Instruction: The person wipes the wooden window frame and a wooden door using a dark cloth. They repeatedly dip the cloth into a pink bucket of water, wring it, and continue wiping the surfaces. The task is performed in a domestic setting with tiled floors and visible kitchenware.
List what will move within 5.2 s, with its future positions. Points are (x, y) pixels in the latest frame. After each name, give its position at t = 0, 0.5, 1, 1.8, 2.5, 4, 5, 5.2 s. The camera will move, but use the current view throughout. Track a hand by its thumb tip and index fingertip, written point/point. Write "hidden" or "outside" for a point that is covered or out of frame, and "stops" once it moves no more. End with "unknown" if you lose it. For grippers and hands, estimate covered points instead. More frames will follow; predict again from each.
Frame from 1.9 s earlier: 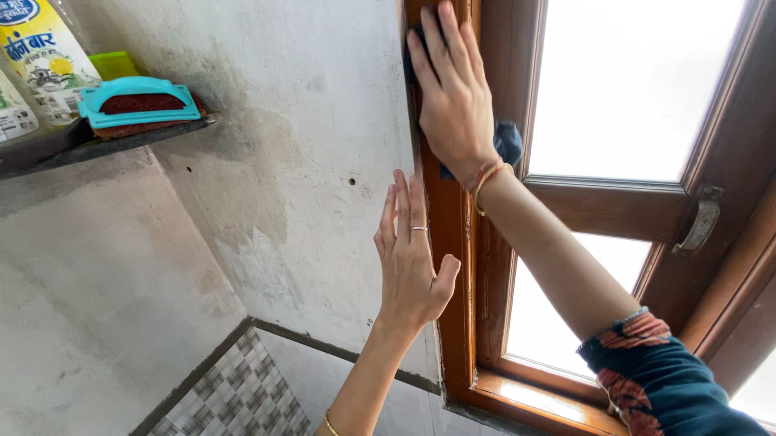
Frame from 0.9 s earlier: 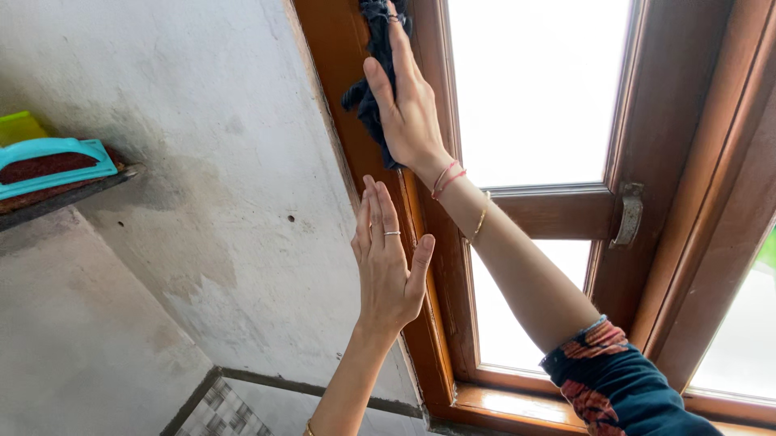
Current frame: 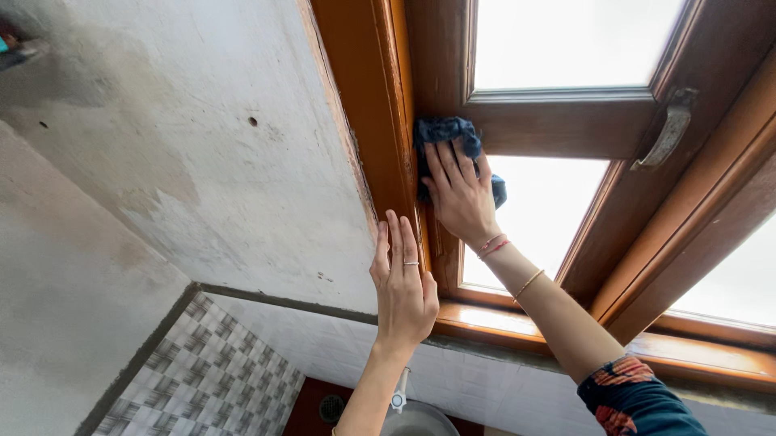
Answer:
dark blue cloth: (451, 148) (461, 280) (444, 181) (476, 297) (467, 294) (537, 301) (521, 319) (470, 286)
left hand: (422, 272)/(402, 218) (439, 310)/(418, 259) (444, 312)/(427, 266) (466, 330)/(446, 283) (441, 327)/(422, 281) (467, 339)/(459, 288) (462, 338)/(458, 291) (460, 336)/(456, 290)
right hand: (427, 179)/(431, 144) (455, 300)/(442, 279) (438, 210)/(437, 182) (459, 325)/(446, 308) (468, 321)/(452, 298) (523, 319)/(529, 291) (496, 315)/(501, 287) (469, 309)/(469, 284)

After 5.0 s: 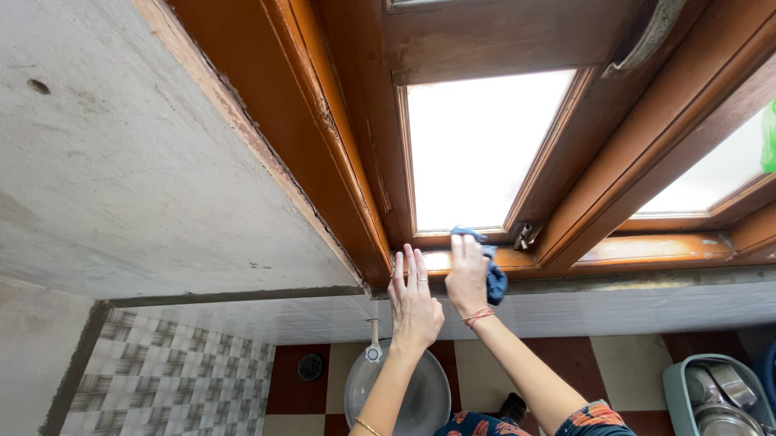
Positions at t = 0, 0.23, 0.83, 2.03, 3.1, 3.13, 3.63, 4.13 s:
dark blue cloth: (483, 262) (425, 239) (500, 234) (530, 234) (561, 220) (559, 213) (523, 260) (541, 232)
left hand: (428, 299)/(414, 252) (425, 298)/(413, 252) (471, 300)/(461, 248) (496, 297)/(499, 255) (509, 315)/(510, 274) (510, 316)/(511, 275) (504, 320)/(504, 280) (510, 319)/(510, 275)
right hand: (456, 263)/(457, 234) (429, 264)/(424, 238) (500, 247)/(515, 226) (524, 246)/(541, 232) (565, 246)/(580, 227) (564, 237)/(579, 214) (530, 263)/(532, 236) (559, 238)/(556, 213)

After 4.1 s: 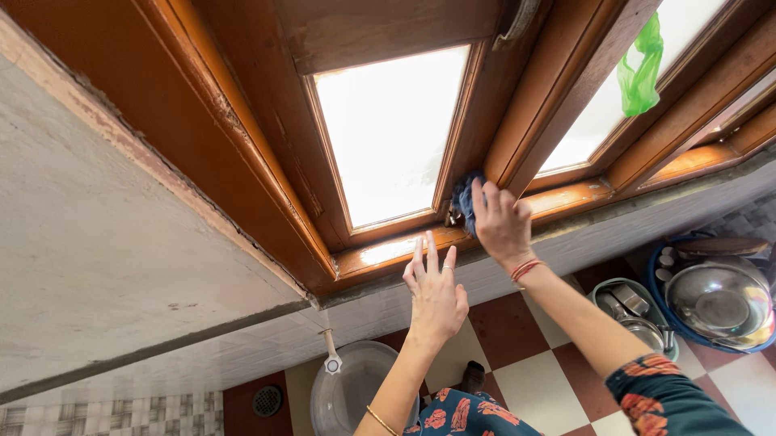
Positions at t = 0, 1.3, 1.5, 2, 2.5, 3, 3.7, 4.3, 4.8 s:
dark blue cloth: (468, 201) (507, 130) (516, 99) (492, 145) (453, 190) (472, 83) (460, 96) (437, 199) (436, 160)
left hand: (458, 289)/(450, 247) (465, 250)/(445, 193) (468, 248)/(446, 191) (466, 252)/(437, 194) (451, 250)/(418, 201) (463, 251)/(432, 198) (448, 253)/(414, 201) (440, 261)/(407, 212) (432, 249)/(400, 202)
right hand: (484, 204)/(477, 180) (518, 133)/(534, 95) (535, 111)/(543, 64) (506, 152)/(507, 110) (451, 197)/(461, 168) (477, 94)/(491, 59) (469, 114)/(475, 77) (445, 202)/(441, 179) (444, 170)/(438, 148)

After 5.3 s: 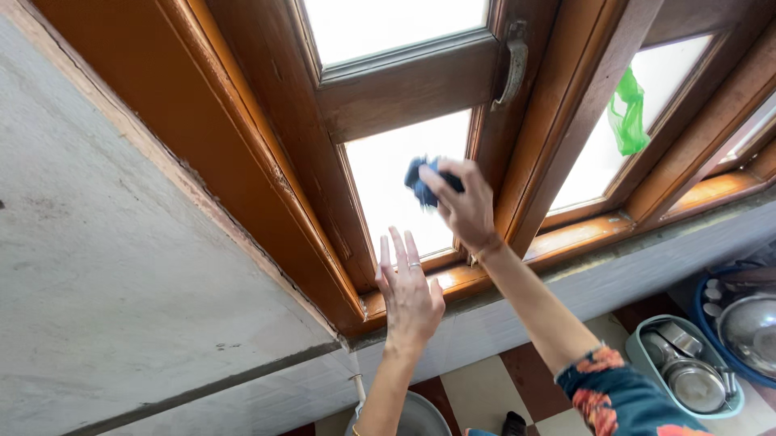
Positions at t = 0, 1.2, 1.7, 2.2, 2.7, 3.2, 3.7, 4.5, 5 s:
dark blue cloth: (428, 180) (400, 217) (369, 163) (386, 283) (421, 277) (413, 283) (437, 260) (339, 233) (307, 121)
left hand: (431, 283)/(403, 236) (407, 297)/(373, 254) (400, 302)/(365, 255) (389, 307)/(351, 267) (408, 307)/(375, 265) (411, 298)/(379, 264) (390, 307)/(357, 268) (297, 221)/(259, 183) (287, 167)/(255, 113)
right hand: (432, 189)/(423, 172) (409, 224)/(389, 217) (371, 183)/(360, 160) (394, 281)/(376, 261) (428, 279)/(414, 260) (386, 290)/(387, 267) (438, 264)/(434, 242) (345, 237)/(329, 219) (316, 124)/(301, 93)

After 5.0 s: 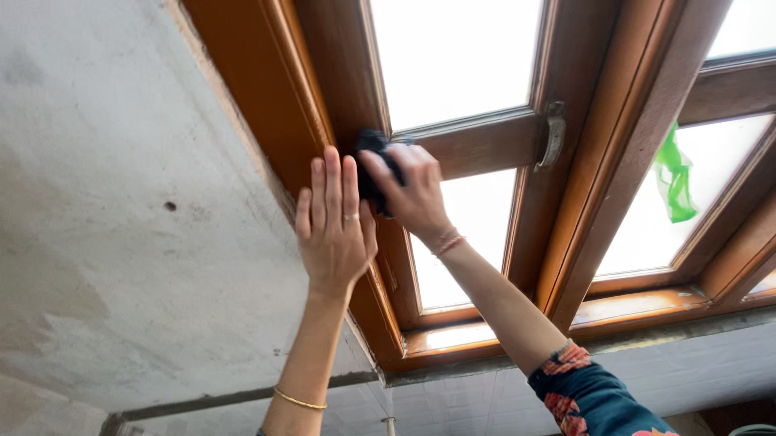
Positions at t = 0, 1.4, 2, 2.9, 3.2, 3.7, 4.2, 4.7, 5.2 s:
dark blue cloth: (378, 170) (442, 156) (454, 129) (527, 120) (511, 205) (563, 119) (557, 127) (610, 68) (567, 107)
left hand: (359, 202)/(343, 162) (357, 190)/(357, 143) (396, 189)/(386, 145) (390, 193)/(390, 144) (404, 204)/(390, 147) (478, 175)/(497, 109) (472, 180)/(498, 114) (473, 179)/(498, 110) (478, 179)/(497, 112)
right hand: (384, 172)/(377, 150) (446, 180)/(439, 158) (449, 144)/(447, 118) (512, 150)/(538, 113) (505, 213)/(532, 179) (548, 128)/(582, 99) (557, 148)/(573, 115) (589, 88)/(622, 49) (555, 124)/(585, 116)

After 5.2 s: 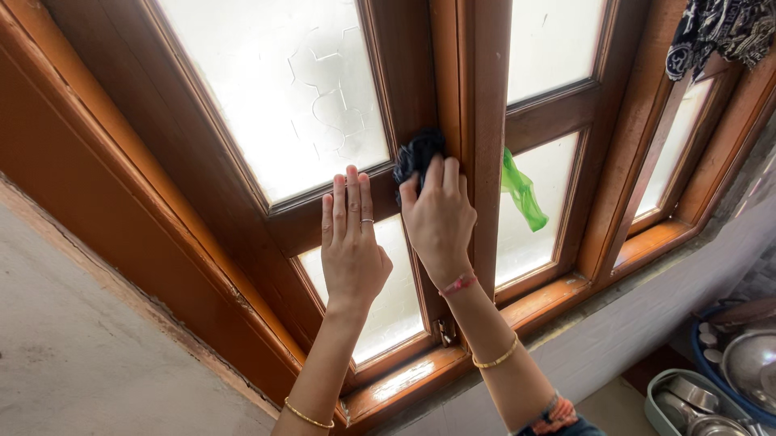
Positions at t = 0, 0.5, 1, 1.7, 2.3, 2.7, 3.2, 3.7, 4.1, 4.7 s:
dark blue cloth: (420, 162) (454, 162) (417, 13) (416, 50) outside (404, 94) outside outside outside outside
left hand: (361, 239)/(359, 178) (375, 234)/(362, 171) (446, 164)/(406, 83) (398, 102)/outside (334, 68)/outside (308, 108)/(307, 23) (306, 106)/(278, 25) (278, 118)/(247, 42) (256, 131)/(217, 55) (194, 151)/(158, 66)
right hand: (414, 178)/(436, 168) (453, 185)/(461, 157) (430, 49)/(445, 35) (441, 77)/(442, 58) outside (376, 130)/(404, 80) (340, 24)/outside (331, 7)/outside (294, 34)/outside outside

